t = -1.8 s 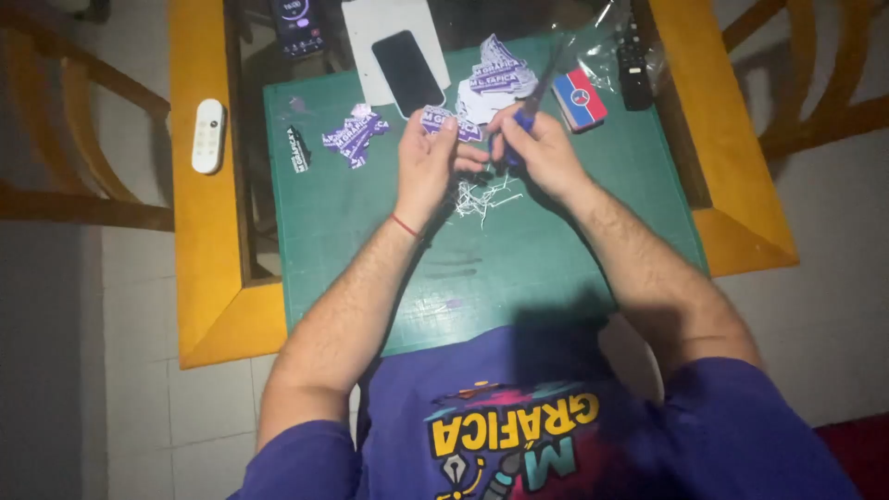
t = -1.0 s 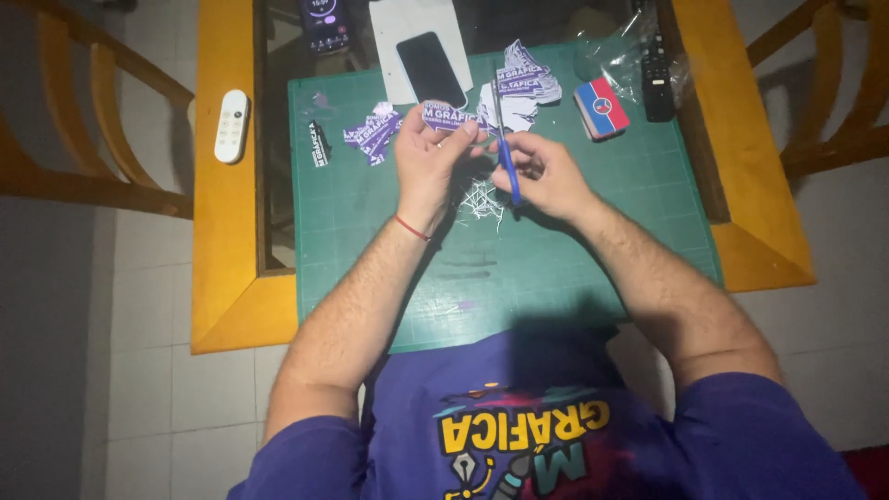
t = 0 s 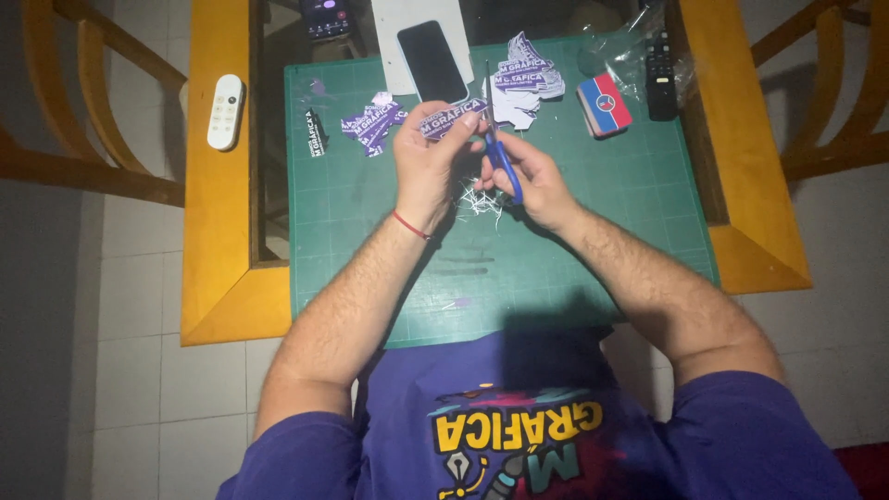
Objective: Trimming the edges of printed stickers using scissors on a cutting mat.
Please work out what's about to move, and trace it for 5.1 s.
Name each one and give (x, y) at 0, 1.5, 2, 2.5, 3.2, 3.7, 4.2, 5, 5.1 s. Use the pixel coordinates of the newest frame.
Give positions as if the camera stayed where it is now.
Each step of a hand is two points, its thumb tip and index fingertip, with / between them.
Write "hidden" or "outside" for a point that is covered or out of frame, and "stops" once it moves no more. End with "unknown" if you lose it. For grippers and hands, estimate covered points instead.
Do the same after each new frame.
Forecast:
purple printed sticker: (453, 118) (446, 106) (440, 103) (438, 103) (435, 102) (435, 98) (435, 91) stops
left hand: (476, 115)/(457, 108) (465, 113)/(444, 97) (462, 113)/(437, 90) (461, 111)/(436, 88) (460, 111)/(434, 86) (458, 111)/(430, 82) (449, 108)/(413, 84) (451, 107)/(418, 85) (451, 108)/(411, 83)

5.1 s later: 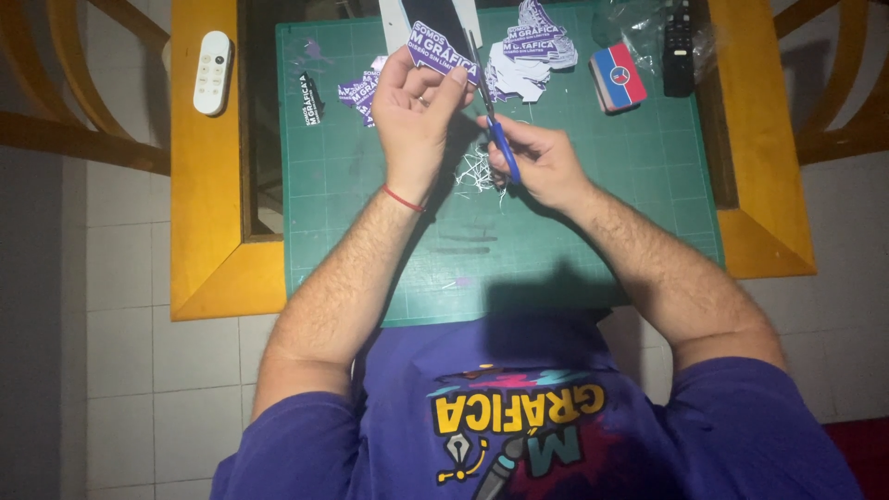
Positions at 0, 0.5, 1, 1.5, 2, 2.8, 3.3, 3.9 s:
blue-handled scissors: (490, 112) (517, 111) (501, 116) (504, 116) (501, 123) stops
purple printed sticker: (443, 53) (434, 58) (446, 49) (459, 52) (475, 45) stops
left hand: (459, 74)/(415, 45) (450, 69)/(446, 50) (463, 79)/(462, 56) (467, 80)/(460, 56) (478, 88)/(469, 69) stops
right hand: (488, 159)/(480, 120) (513, 146)/(501, 112) (500, 159)/(491, 112) (503, 159)/(491, 110) (499, 163)/(484, 114) stops

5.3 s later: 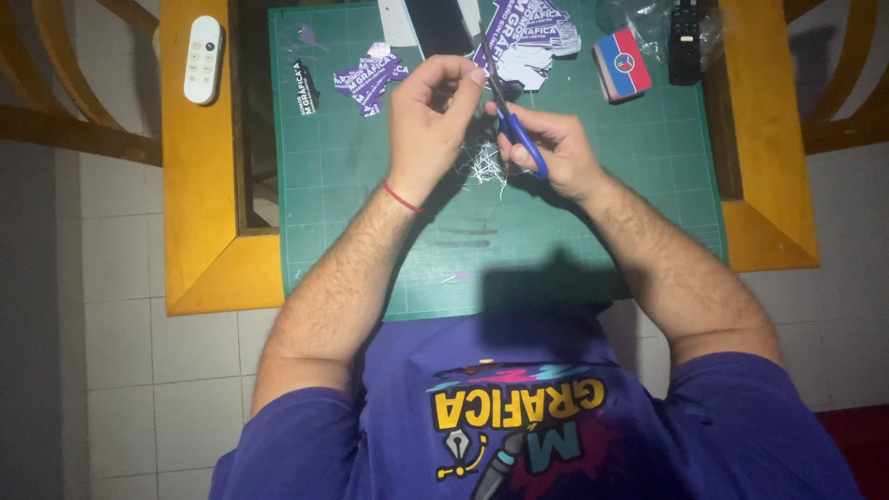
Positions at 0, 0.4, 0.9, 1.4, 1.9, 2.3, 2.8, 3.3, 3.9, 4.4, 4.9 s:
purple printed sticker: (501, 31) (505, 29) (503, 30) (515, 39) (514, 40) (514, 38) (504, 31) (476, 53) (479, 57) (479, 57) (481, 50)
left hand: (478, 72)/(481, 81) (476, 72)/(479, 84) (475, 73)/(478, 84) (487, 80)/(489, 88) (488, 81)/(490, 90) (487, 80)/(489, 88) (484, 75)/(481, 80) (489, 84)/(487, 98) (498, 87)/(499, 89) (499, 88)/(496, 95) (497, 87)/(491, 93)
right hand: (511, 152)/(491, 108) (513, 152)/(491, 110) (509, 154)/(492, 112) (520, 157)/(490, 114) (518, 156)/(493, 114) (518, 155)/(492, 113) (516, 154)/(494, 108) (523, 152)/(493, 113) (519, 147)/(500, 138) (519, 148)/(498, 132) (521, 147)/(496, 114)

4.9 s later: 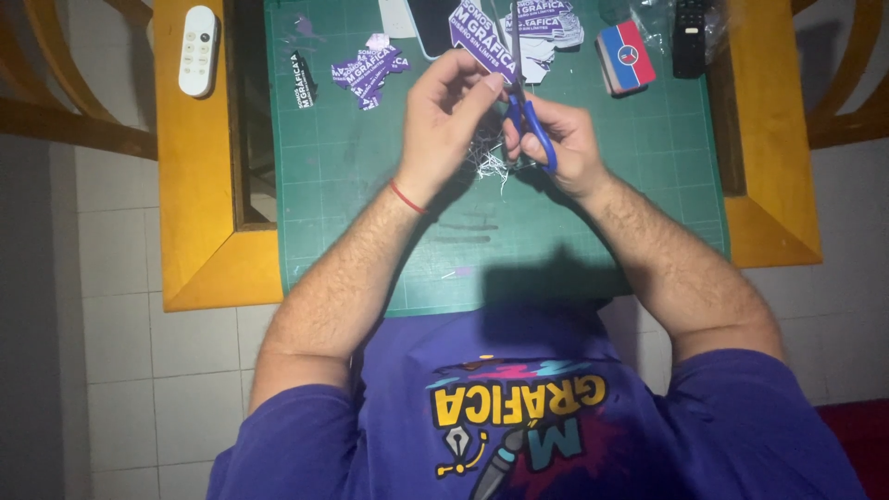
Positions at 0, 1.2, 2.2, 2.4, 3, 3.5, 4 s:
left hand: (498, 79)/(492, 85) (477, 63)/(476, 84) (475, 66)/(479, 79) (476, 64)/(479, 81) (474, 65)/(476, 81) (483, 70)/(486, 90) (487, 71)/(489, 90)

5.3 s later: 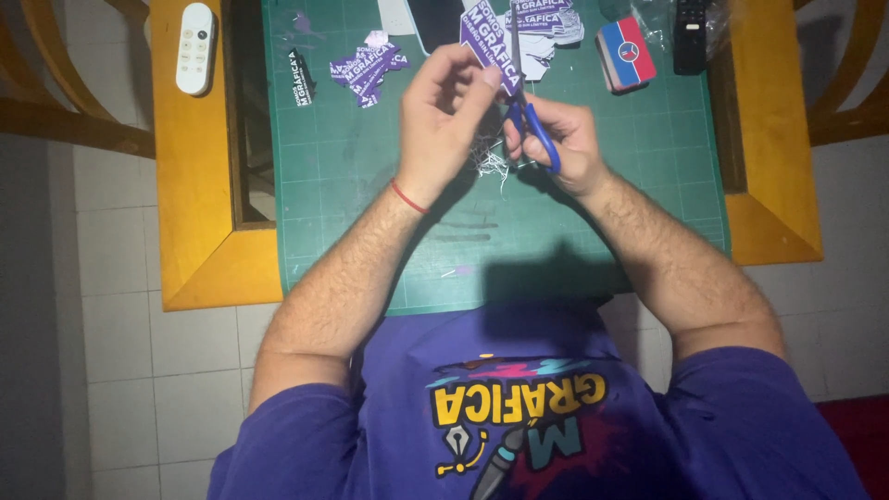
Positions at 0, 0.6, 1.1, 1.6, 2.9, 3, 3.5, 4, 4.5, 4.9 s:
left hand: (493, 76)/(485, 69) (480, 65)/(470, 87) (479, 63)/(468, 89) (478, 62)/(469, 89) (488, 70)/(477, 97) (488, 71)/(477, 95) (492, 74)/(490, 95) (492, 74)/(492, 97) (491, 74)/(490, 97) (482, 68)/(486, 86)
right hand: (523, 144)/(501, 128) (517, 149)/(494, 124) (513, 147)/(494, 129) (510, 148)/(494, 103) (516, 147)/(500, 135) (517, 146)/(495, 122) (520, 147)/(503, 141) (521, 145)/(507, 144) (518, 143)/(505, 142) (518, 144)/(497, 127)

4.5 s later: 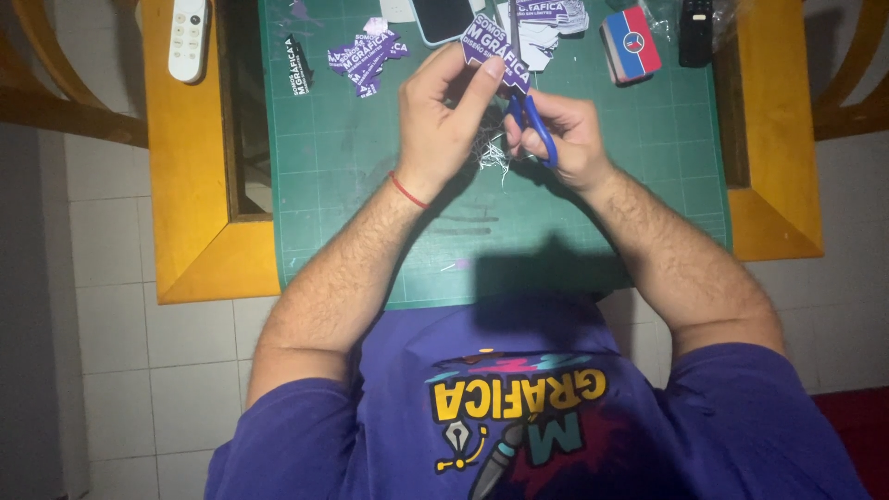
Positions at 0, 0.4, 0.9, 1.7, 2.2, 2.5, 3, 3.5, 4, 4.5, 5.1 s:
left hand: (496, 64)/(494, 88) (487, 57)/(489, 76) (489, 56)/(487, 76) (494, 60)/(489, 75) (491, 57)/(494, 69) (490, 55)/(491, 70) (486, 54)/(486, 72) (485, 56)/(485, 67) (486, 54)/(483, 69) (494, 58)/(478, 81) (500, 63)/(498, 80)
right hand: (521, 136)/(508, 135) (521, 137)/(499, 119) (520, 137)/(499, 94) (518, 135)/(498, 109) (522, 137)/(498, 104) (520, 137)/(499, 97) (522, 138)/(502, 92) (521, 139)/(502, 94) (521, 146)/(502, 133) (526, 141)/(504, 126) (532, 136)/(513, 136)

